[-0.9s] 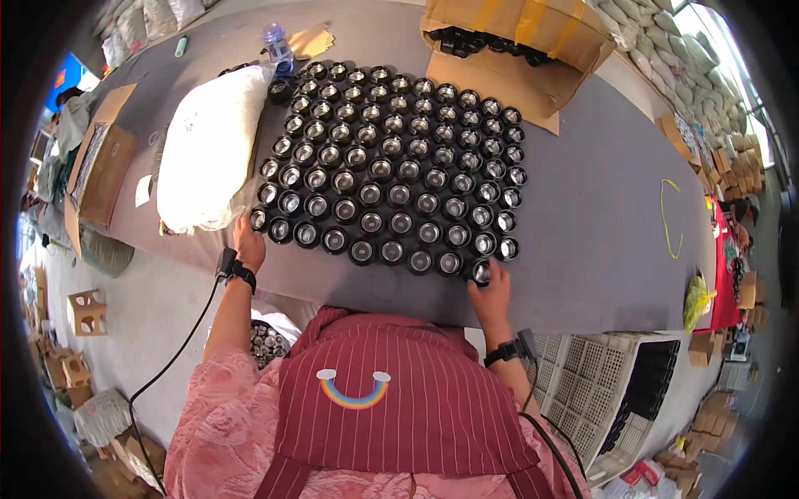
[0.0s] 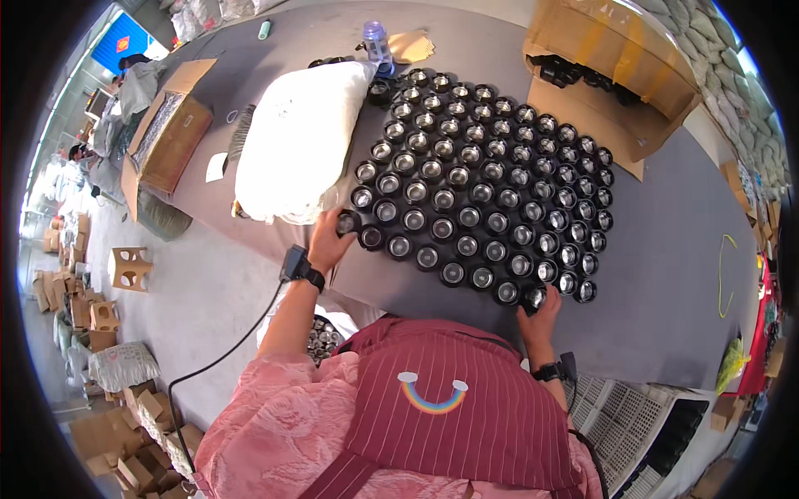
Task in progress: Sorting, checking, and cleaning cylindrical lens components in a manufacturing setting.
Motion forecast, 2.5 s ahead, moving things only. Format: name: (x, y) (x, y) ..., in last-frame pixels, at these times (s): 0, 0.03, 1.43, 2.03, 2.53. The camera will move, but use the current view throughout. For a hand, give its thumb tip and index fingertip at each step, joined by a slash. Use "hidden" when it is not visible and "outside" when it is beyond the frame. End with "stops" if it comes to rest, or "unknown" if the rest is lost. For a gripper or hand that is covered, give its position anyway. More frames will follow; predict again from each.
black cylindrical lens component: (347, 223) (352, 224) (387, 243) (423, 254) (437, 262)
black cylindrical lens component: (534, 298) (534, 298) (522, 289) (489, 275) (491, 276)
left hand: (349, 237)/(338, 207) (355, 240)/(346, 209) (395, 262)/(387, 221) (427, 276)/(417, 231) (437, 280)/(424, 232)
right hand: (520, 307)/(548, 282) (521, 307)/(548, 282) (499, 299)/(538, 276) (472, 293)/(508, 262) (472, 290)/(502, 265)

